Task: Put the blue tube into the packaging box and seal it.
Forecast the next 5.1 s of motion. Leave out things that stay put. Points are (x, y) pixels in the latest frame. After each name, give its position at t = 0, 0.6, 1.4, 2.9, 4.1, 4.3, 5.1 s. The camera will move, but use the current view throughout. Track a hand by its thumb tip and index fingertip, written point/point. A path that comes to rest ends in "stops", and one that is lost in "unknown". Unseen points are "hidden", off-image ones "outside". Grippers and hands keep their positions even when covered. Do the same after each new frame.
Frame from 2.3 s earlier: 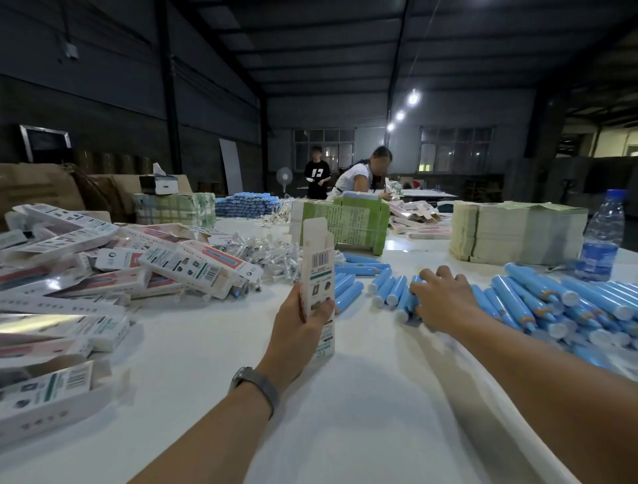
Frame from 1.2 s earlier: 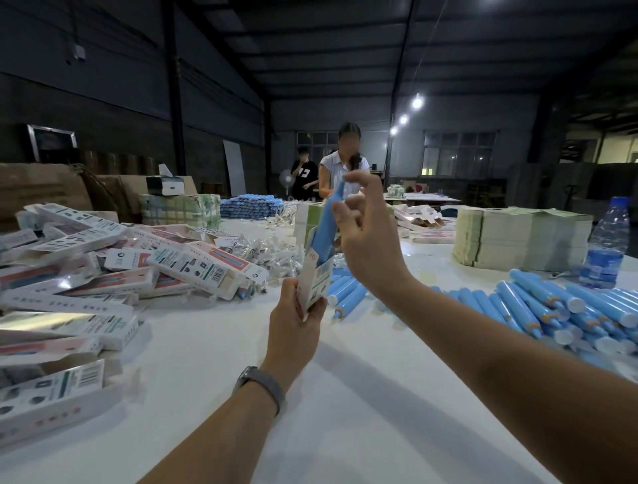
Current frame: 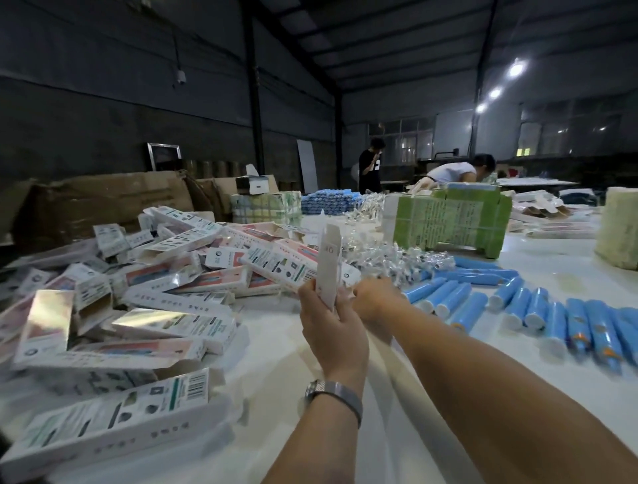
white printed packaging box: (329, 269) (351, 270) (446, 285) (464, 328) (455, 336) (455, 336) (459, 331)
small clear-wrapped applicator: hidden (393, 254) (459, 218) hidden hidden hidden hidden
left hand: (337, 284)/(324, 283) (362, 289)/(349, 282) (441, 314)/(425, 305) (427, 275)/(428, 251) (422, 269)/(419, 242) (422, 272)/(419, 242) (419, 271)/(424, 237)
right hand: (352, 300)/(357, 302) (392, 246)/(386, 247) (451, 212)/(466, 198) (439, 257)/(446, 263) (420, 258)/(410, 250) (422, 257)/(414, 255) (426, 246)/(415, 249)

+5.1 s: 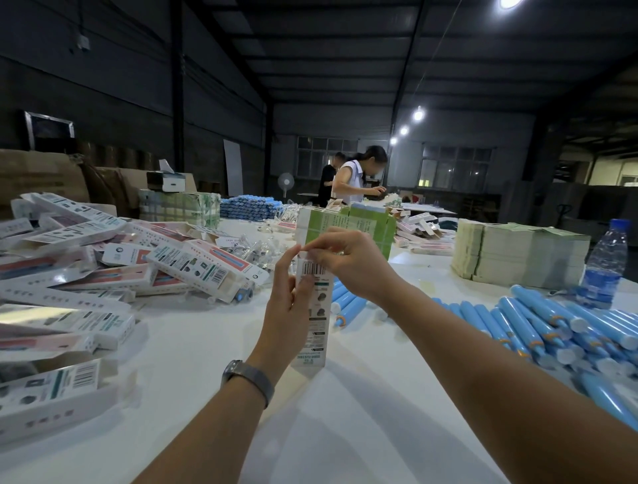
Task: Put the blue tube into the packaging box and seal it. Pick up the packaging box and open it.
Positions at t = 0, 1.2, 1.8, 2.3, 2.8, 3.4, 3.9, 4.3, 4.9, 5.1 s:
white printed packaging box: (313, 307) (334, 321) outside outside hidden hidden hidden hidden hidden hidden
white printed packaging box: (195, 270) (195, 270) (195, 270) (195, 270) (195, 270) (202, 268) (287, 281) (270, 292) (270, 279) (277, 272)
blue tube: (351, 311) (351, 311) (351, 311) (351, 311) (351, 311) (351, 311) (351, 311) (351, 301) (333, 265) (334, 213)
left hand: (304, 270)/(305, 243) (306, 290)/(312, 250) (307, 309)/(317, 297) (310, 313)/(324, 307) (261, 306)/(272, 287) (226, 289)/(231, 272) (306, 268)/(276, 237) (290, 293)/(266, 278) (271, 280)/(263, 273) (278, 282)/(266, 274)
right hand: (310, 250)/(301, 252) (308, 284)/(319, 245) outside (401, 338)/(400, 314) (296, 340)/(297, 321) (297, 340)/(298, 318) (321, 335)/(323, 307) (348, 318)/(326, 306) (338, 239)/(344, 222) (353, 185)/(371, 154)

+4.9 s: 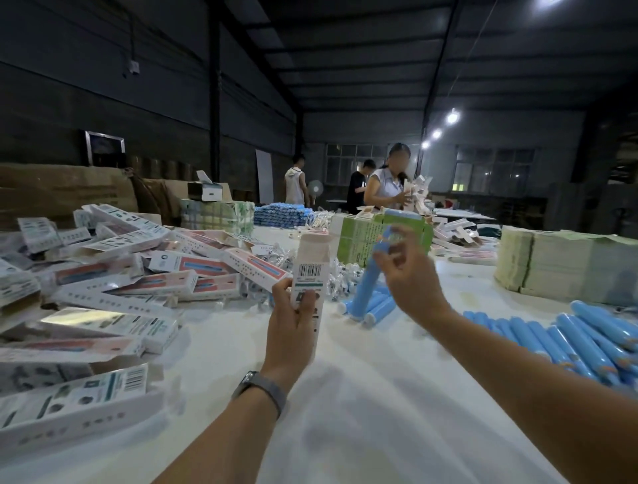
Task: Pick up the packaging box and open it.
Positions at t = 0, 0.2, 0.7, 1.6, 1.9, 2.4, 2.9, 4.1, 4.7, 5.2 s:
white printed packaging box: (309, 291) (317, 285) (314, 286) (233, 276) (238, 273) (286, 280) (322, 289) (327, 326) (323, 326) (327, 332)
blue tube: (370, 276) (373, 223) (329, 245) hidden hidden hidden hidden hidden hidden hidden
left hand: (308, 291)/(300, 283) (316, 293)/(303, 285) (321, 297)/(302, 293) (247, 287)/(233, 281) (251, 285)/(238, 282) (300, 293)/(288, 289) (335, 302)/(326, 291) (319, 286)/(324, 268) (324, 285)/(314, 261) (321, 284)/(323, 262)
right hand: (377, 250)/(383, 232) (395, 194)/(415, 161) (325, 235)/(338, 209) (254, 314)/(250, 295) (260, 292)/(258, 291) (326, 232)/(335, 220) (341, 275)/(339, 269) (333, 285)/(338, 277) (331, 276)/(327, 250) (321, 270)/(320, 275)

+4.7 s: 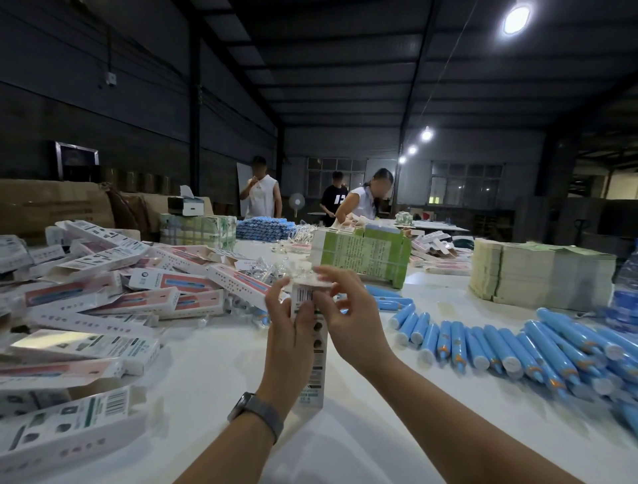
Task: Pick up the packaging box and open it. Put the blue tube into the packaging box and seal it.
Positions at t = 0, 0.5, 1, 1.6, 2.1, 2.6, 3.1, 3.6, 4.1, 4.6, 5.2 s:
white printed packaging box: (310, 339) (313, 344) (311, 345) (310, 344) (312, 344) (311, 345) (312, 345) (318, 346) (534, 373) outside hidden
left hand: (309, 300)/(299, 276) (306, 298)/(308, 278) (308, 298)/(308, 272) (307, 304)/(302, 271) (306, 300)/(308, 276) (303, 297)/(311, 286) (305, 300)/(309, 282) (295, 294)/(311, 273) (310, 316)/(315, 306) (316, 318)/(326, 314) (289, 329)/(298, 319)
right hand: (316, 290)/(311, 266) (306, 285)/(305, 290) (308, 286)/(300, 286) (308, 276)/(301, 276) (311, 276)/(303, 280) (320, 282)/(319, 280) (327, 299)/(317, 292) (306, 305)/(324, 277) (477, 319)/(489, 312) outside (311, 376)/(309, 350)

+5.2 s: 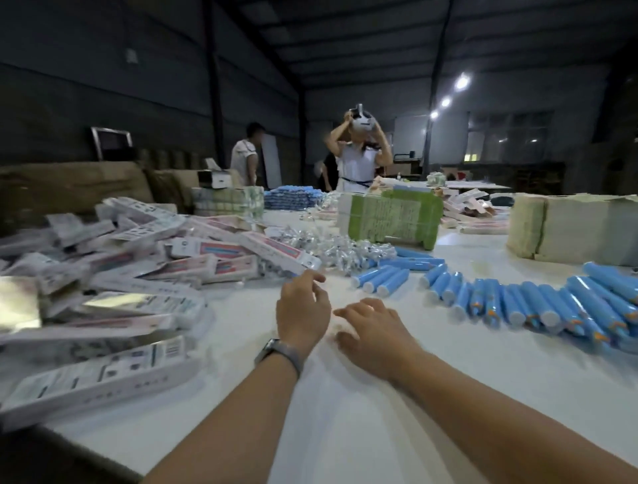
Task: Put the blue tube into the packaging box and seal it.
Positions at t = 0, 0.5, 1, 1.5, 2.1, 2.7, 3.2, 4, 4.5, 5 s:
white printed packaging box: (142, 305) (141, 314) (297, 232) (360, 275) (369, 286) (372, 285) (365, 285) (376, 289) (369, 286) (346, 287)
blue tube: (462, 299) (462, 299) (462, 299) (462, 299) (462, 299) (468, 293) (460, 307) (382, 199) (354, 211) hidden
left hand: (312, 289)/(321, 279) (194, 317)/(211, 303) (297, 236)/(289, 201) (335, 306)/(324, 270) (353, 291)/(351, 275) (363, 291)/(359, 278) (364, 291)/(359, 280) (361, 288)/(357, 273) (356, 290)/(355, 281) (348, 287)/(342, 281)
right hand: (336, 331)/(333, 308) (332, 329)/(327, 307) (332, 317)/(340, 286) (336, 308)/(343, 265) (382, 298)/(385, 272) (460, 302)/(457, 288) (461, 308)/(461, 295) (354, 219)/(377, 194) (341, 215)/(363, 156) (334, 231)/(339, 235)

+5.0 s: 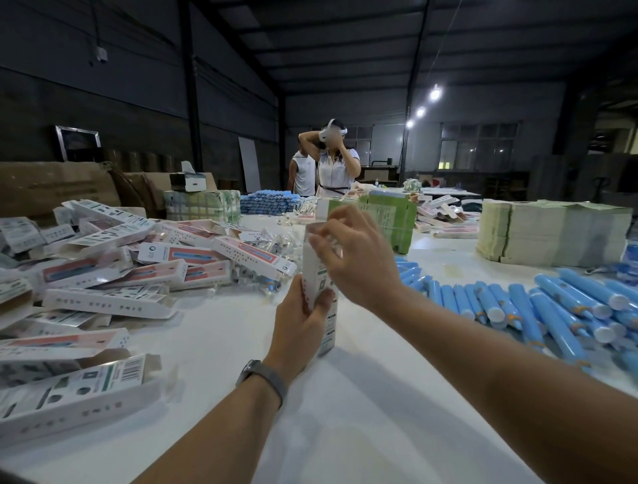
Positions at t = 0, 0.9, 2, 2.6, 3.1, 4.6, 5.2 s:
white printed packaging box: (319, 289) (243, 263) (324, 275) (328, 284) (323, 291) (322, 301) (320, 301)
left hand: (327, 290)/(322, 284) (252, 277)/(236, 269) (326, 292)/(317, 287) (333, 292)/(327, 277) (314, 262)/(325, 246) (322, 268)/(310, 239) (321, 282)/(315, 266)
right hand: (312, 234)/(318, 238) (255, 296)/(264, 293) (340, 231)/(357, 214) (338, 244)/(331, 244) (323, 248)/(333, 230) (319, 252)/(319, 247) (317, 259)/(312, 254)

